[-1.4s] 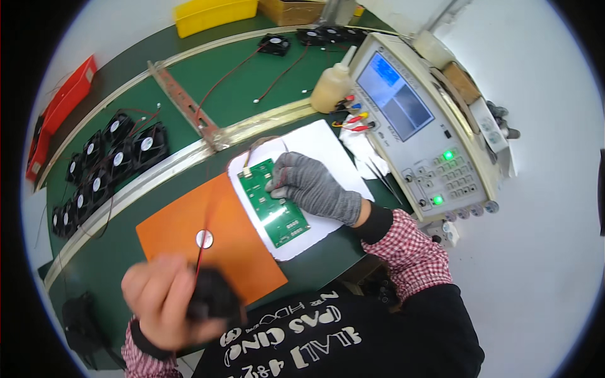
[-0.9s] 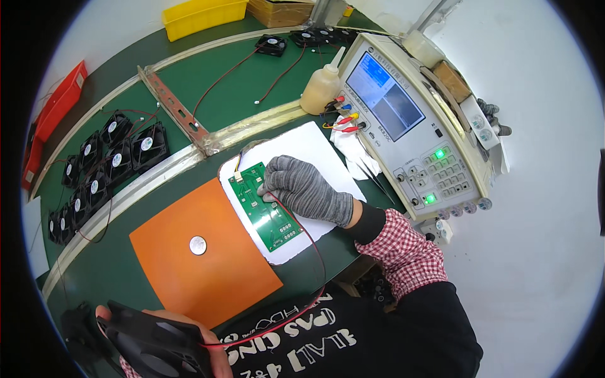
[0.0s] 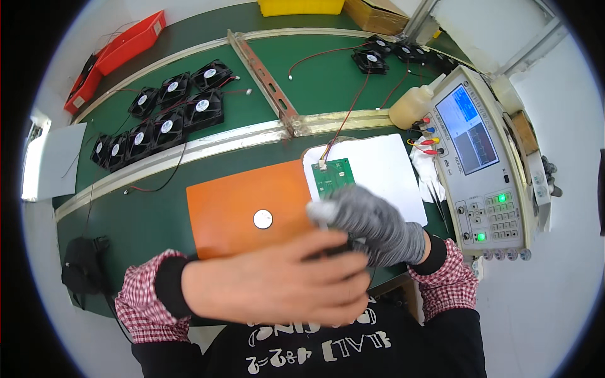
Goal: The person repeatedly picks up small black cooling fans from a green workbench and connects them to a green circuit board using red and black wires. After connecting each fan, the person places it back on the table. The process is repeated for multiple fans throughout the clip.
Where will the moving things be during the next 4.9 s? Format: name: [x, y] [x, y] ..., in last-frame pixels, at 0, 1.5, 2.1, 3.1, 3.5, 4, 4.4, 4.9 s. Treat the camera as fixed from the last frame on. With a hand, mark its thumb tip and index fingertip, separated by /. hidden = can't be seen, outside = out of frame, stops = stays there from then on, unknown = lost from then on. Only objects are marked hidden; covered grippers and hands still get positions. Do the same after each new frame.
black cooling fan: [336, 251] [300, 330] [355, 122] [402, 55] stops
black cooling fan: [203, 110] [203, 110] [203, 110] [273, 251] [170, 162] [277, 234] [239, 325] [277, 278]
left hand: [318, 277]/[352, 275] [159, 355]/[220, 294] [323, 156]/[334, 74] [275, 257]/[199, 191] [145, 147]/[155, 145] [263, 269]/[294, 205] [249, 326]/[243, 271] [278, 315]/[263, 229]
right hand: [337, 230]/[317, 196] [344, 193]/[344, 185] [354, 188]/[357, 181] [322, 272]/[312, 186] [354, 189]/[350, 183] [344, 193]/[346, 184] stops

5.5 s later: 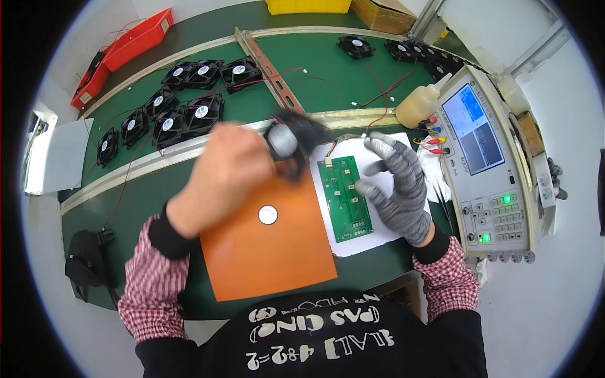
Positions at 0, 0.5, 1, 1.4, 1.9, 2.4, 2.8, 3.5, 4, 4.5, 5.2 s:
black cooling fan: [291, 144] [209, 171] [278, 225] [303, 328] [375, 174] [390, 61] stops
black cooling fan: [203, 113] [203, 113] [203, 113] [203, 113] [203, 113] [338, 252] [192, 177] [322, 292] [320, 357] [385, 54] [385, 54]
black cooling fan: [169, 127] [169, 127] [169, 127] [169, 127] [169, 127] [169, 127] [169, 127] [169, 127] [169, 127] [191, 109] [229, 187]
left hand: [259, 180]/[259, 177] [201, 215]/[203, 208] [282, 251]/[275, 187] [253, 308]/[233, 264] [329, 186]/[355, 131] [291, 266]/[286, 262] [186, 223]/[186, 215] [285, 312]/[272, 268] outside/[263, 276] [210, 122]/[201, 120] [222, 222]/[222, 221]
right hand: [356, 186]/[363, 158] [360, 184]/[356, 174] [344, 196]/[350, 184] [342, 196]/[351, 188] [350, 197]/[355, 188] [341, 228]/[336, 200] [358, 187]/[353, 178] [349, 196]/[349, 189] [346, 194]/[347, 187] [361, 179]/[364, 163] [357, 192]/[349, 181]

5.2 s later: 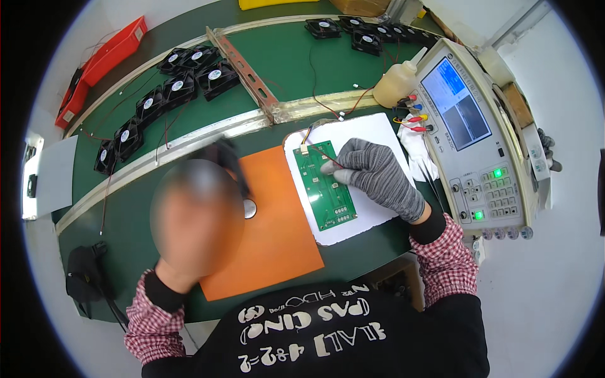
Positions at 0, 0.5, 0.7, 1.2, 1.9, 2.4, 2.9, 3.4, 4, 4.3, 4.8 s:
black cooling fan: [213, 175] [280, 243] [175, 173] [259, 212] [227, 349] [255, 235] [361, 26] stops
black cooling fan: [216, 78] [216, 78] [216, 78] [216, 78] [216, 78] [216, 78] [262, 114] [141, 165] [263, 276] [191, 310] [300, 103]
left hand: [208, 210]/[206, 208] [281, 260]/[283, 200] [190, 189]/[149, 142] [270, 244]/[262, 178] [233, 372]/[221, 282] [264, 241]/[250, 139] [264, 138]/[265, 87] [169, 178]/[123, 129] [262, 301]/[240, 241] [220, 302]/[143, 245] [277, 140]/[263, 62]
right hand: [341, 174]/[332, 164] [319, 211]/[292, 184] [351, 164]/[340, 152] [335, 175]/[332, 167] [333, 179]/[328, 171] [336, 177]/[334, 170] [337, 169]/[338, 129] [339, 169]/[336, 162] [330, 180]/[334, 172] [334, 179]/[337, 171] [339, 173]/[343, 165]

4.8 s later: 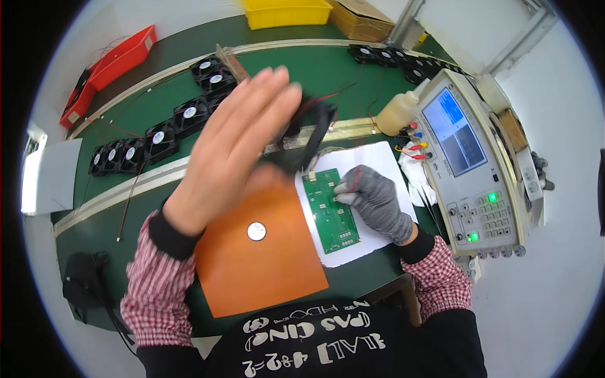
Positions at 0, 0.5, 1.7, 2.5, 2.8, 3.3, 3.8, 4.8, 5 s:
black cooling fan: [304, 132] [338, 52] stops
black cooling fan: [217, 99] [310, 260] [261, 237] [207, 347] [180, 338] [318, 53] stops
black cooling fan: [162, 140] [162, 140] [162, 140] [162, 140] [162, 140] [162, 140] [174, 179] [237, 319] [206, 371]
black cooling fan: [192, 115] [192, 115] [192, 115] [192, 115] [192, 115] [223, 126] [198, 133] stops
left hand: [283, 168]/[274, 94] [291, 276]/[298, 271] [262, 259]/[258, 213] outside/[230, 284] outside/[232, 250] [238, 150]/[229, 108] [183, 207]/[197, 181] outside/[230, 275] [127, 361]/[251, 343]
right hand: [339, 198]/[343, 191] [326, 237]/[310, 206] [332, 203]/[332, 194] [336, 204]/[340, 196] [337, 204]/[340, 195] [350, 187]/[361, 157] [350, 197]/[345, 189] [336, 204]/[342, 198] [331, 205]/[337, 199]

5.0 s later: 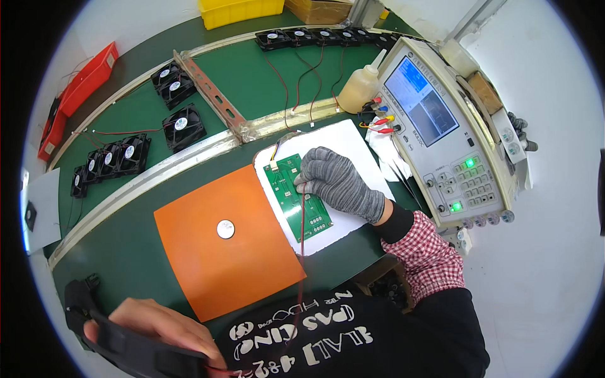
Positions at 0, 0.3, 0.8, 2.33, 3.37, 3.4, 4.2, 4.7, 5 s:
black cooling fan: [147, 350] [244, 245] [294, 57] stops
black cooling fan: [183, 128] [183, 128] [252, 170] [201, 331] [242, 55] stops
black cooling fan: [132, 154] [132, 154] [132, 154] [132, 154] [269, 226] [274, 249] [235, 235] [226, 330] [179, 338]
left hand: [104, 353]/[215, 334] [258, 273]/[236, 203] [257, 192]/[259, 151] outside/[191, 271] [233, 217]/[230, 217] [236, 247]/[234, 247] [253, 264]/[237, 200] outside/[228, 283] [139, 300]/[232, 365]
right hand: [301, 191]/[307, 184] [304, 192]/[308, 181] [312, 180]/[311, 146] [302, 190]/[306, 181] [305, 199]/[291, 175] [305, 210]/[284, 191] [306, 189]/[313, 181] [309, 190]/[319, 182] [302, 192]/[300, 183]

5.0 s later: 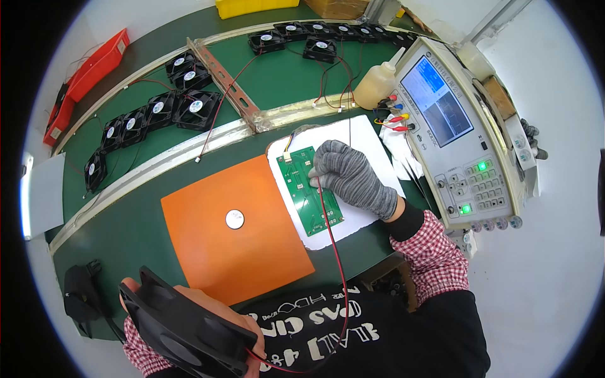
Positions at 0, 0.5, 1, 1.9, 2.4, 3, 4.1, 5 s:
black cooling fan: [187, 331] [306, 82] stops
black cooling fan: [197, 110] [208, 103] [268, 229] [258, 239] [214, 317] [274, 70] stops
black cooling fan: [161, 110] [161, 110] [161, 110] [161, 110] [161, 110] [191, 138] [241, 242] [244, 327]
left hand: [143, 286]/[236, 358] [217, 125]/[213, 82] [249, 269]/[275, 258] [268, 268]/[258, 203] [158, 344]/[248, 295] [214, 141]/[188, 95] [228, 280]/[236, 255] [252, 376]/[218, 310]
right hand: [315, 184]/[315, 175] [317, 175]/[322, 159] [291, 222]/[257, 198] [319, 183]/[321, 175] [315, 185]/[318, 176] [324, 170]/[328, 161] [318, 179]/[320, 172] [319, 184]/[321, 174]

